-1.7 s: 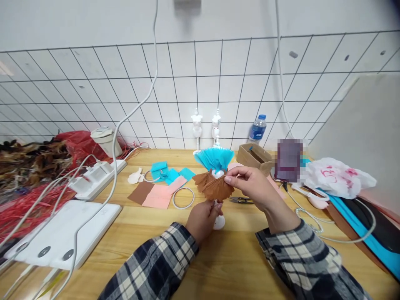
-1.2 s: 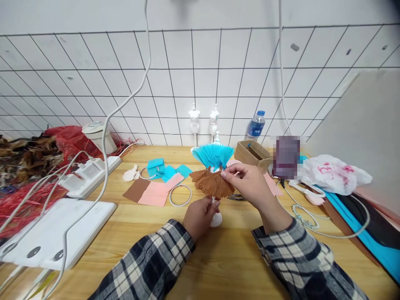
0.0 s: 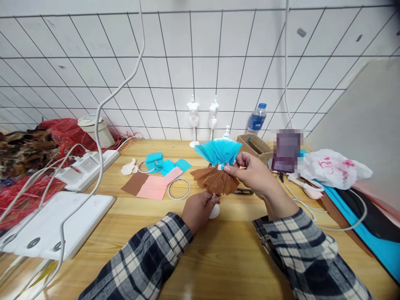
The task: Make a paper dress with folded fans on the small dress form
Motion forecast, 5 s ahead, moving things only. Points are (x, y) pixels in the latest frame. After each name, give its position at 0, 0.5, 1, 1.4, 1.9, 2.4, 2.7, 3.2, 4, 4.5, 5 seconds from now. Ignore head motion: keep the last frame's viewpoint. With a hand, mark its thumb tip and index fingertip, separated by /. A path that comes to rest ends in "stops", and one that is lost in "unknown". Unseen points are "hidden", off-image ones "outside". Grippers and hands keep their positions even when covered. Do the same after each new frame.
small white dress form with blue and brown paper dress: (217, 167) (200, 161) (205, 164) (200, 157) (225, 169) (230, 174) (225, 166) (223, 164) (234, 171) (220, 161) (219, 163)
brown pleated paper fan: (220, 182) (202, 172) (203, 175) hidden hidden hidden hidden hidden hidden hidden hidden
left hand: (217, 200)/(217, 205) (213, 192)/(215, 197) (207, 190)/(208, 197) (203, 183)/(203, 185) (211, 194)/(213, 193) (215, 198)/(217, 200) (217, 194)/(215, 200) (217, 193)/(215, 200) (221, 199)/(219, 209) (215, 194)/(219, 196) (212, 196)/(214, 200)
right hand: (223, 169)/(241, 167) (218, 182)/(212, 172) (213, 206)/(205, 192) (242, 188)/(250, 169) (233, 184)/(233, 176) (231, 187)/(231, 186) (244, 186)/(246, 179) (234, 195)/(240, 171) (226, 198)/(226, 175) (223, 221)/(222, 197) (246, 210)/(261, 180)

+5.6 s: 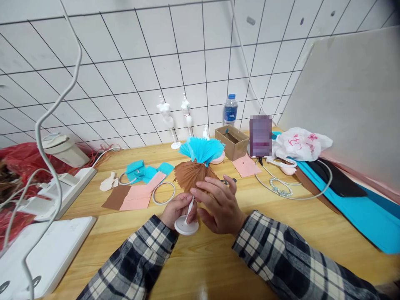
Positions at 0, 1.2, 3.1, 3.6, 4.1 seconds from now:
small white dress form with blue and brown paper dress: (199, 166) (185, 158) (191, 150) stops
creased pink paper piece: (156, 180) (156, 180) (159, 193) (155, 194) (156, 195)
left hand: (192, 196)/(191, 213) (191, 174)/(194, 171) (157, 195)/(161, 189) (162, 198)/(158, 199) (164, 196)/(159, 197)
right hand: (201, 210)/(192, 191) (222, 183)/(221, 166) (175, 217)/(171, 200) (189, 202)/(182, 199) (176, 224)/(170, 212)

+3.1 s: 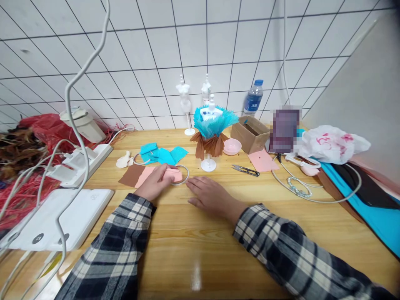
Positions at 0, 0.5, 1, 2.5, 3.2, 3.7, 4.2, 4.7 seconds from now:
left hand: (172, 177)/(175, 171) (175, 180)/(171, 181) (177, 179)/(172, 179) (183, 177)/(177, 179) stops
right hand: (188, 200)/(184, 183) (203, 188)/(195, 184) (189, 206)/(183, 194) (209, 211)/(209, 181) (202, 193)/(195, 179) (211, 199)/(205, 183) (203, 210)/(195, 192) (200, 200)/(196, 195)

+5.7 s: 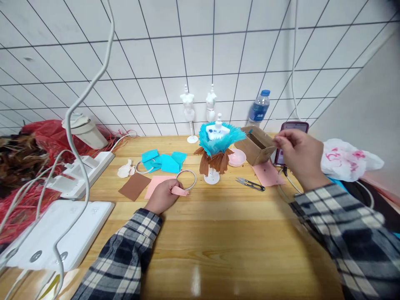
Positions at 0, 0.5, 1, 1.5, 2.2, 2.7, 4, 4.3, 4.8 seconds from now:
creased pink paper piece: (180, 191) (179, 190) (188, 205) (188, 206) (189, 203) (191, 201) (189, 201) (188, 203) (194, 207)
left hand: (187, 191)/(182, 191) (185, 191)/(181, 190) (188, 202)/(186, 204) (189, 204)/(187, 205) (189, 203)/(187, 204) (190, 202)/(188, 203) (192, 199)/(188, 202) (191, 203)/(187, 202) (196, 204)/(193, 204)
right hand: (279, 138)/(275, 138) (274, 167)/(272, 152) (246, 190)/(247, 188) (255, 187)/(254, 178) (244, 181)/(240, 172) (269, 174)/(268, 170) (271, 144)/(268, 142) (271, 143)/(264, 137) (251, 179)/(250, 179)

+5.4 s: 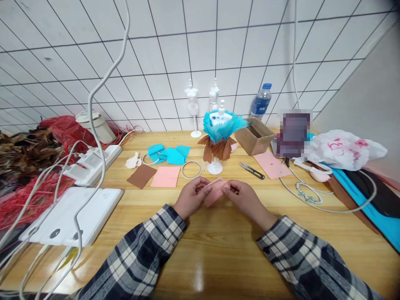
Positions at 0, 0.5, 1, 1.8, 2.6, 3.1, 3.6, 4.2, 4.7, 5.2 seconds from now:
creased pink paper piece: (214, 193) (187, 171) (213, 190) (211, 186) stops
thin white tape roll: (191, 170) (191, 170) (191, 170) (191, 169) (210, 179) (206, 182) (168, 163) (188, 172) stops
short white strip of tape: hidden hidden hidden hidden hidden hidden (226, 194) (217, 203) (215, 184) (221, 188)
left hand: (214, 189)/(211, 187) (186, 169)/(182, 169) (210, 204)/(212, 196) (190, 177)/(190, 177) (209, 193)/(210, 194) (207, 191)/(209, 194) (174, 167)/(176, 173) (206, 189)/(212, 194) (214, 190)/(218, 193) (217, 198)/(227, 192)
right hand: (222, 189)/(225, 195) (222, 188)/(214, 186) (251, 172)/(244, 173) (255, 173)/(254, 164) (225, 193)/(222, 176) (232, 186)/(234, 189) (237, 197)/(234, 201) (226, 197)/(233, 202) (235, 182)/(240, 169) (225, 194)/(223, 195)

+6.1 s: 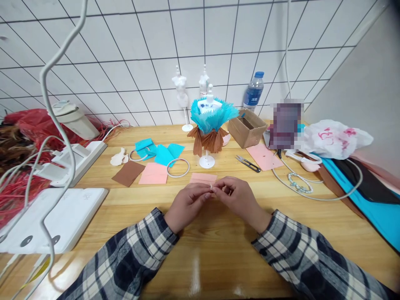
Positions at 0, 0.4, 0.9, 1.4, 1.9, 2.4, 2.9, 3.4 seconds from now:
short white strip of tape: (211, 191) (206, 185) (207, 187) (215, 186) (229, 168) (255, 124) hidden hidden
left hand: (212, 195)/(218, 193) (206, 191)/(212, 193) (208, 191)/(215, 192) (207, 196)/(213, 198) (206, 201)/(210, 207) (210, 198)/(214, 204) (205, 194)/(207, 201) (207, 201)/(209, 209)
right hand: (215, 189)/(213, 191) (212, 195)/(204, 191) (211, 195)/(207, 191) (218, 184)/(218, 188) (236, 162)/(240, 165) (258, 121)/(257, 121) (263, 133)/(263, 121) (220, 191)/(216, 191)

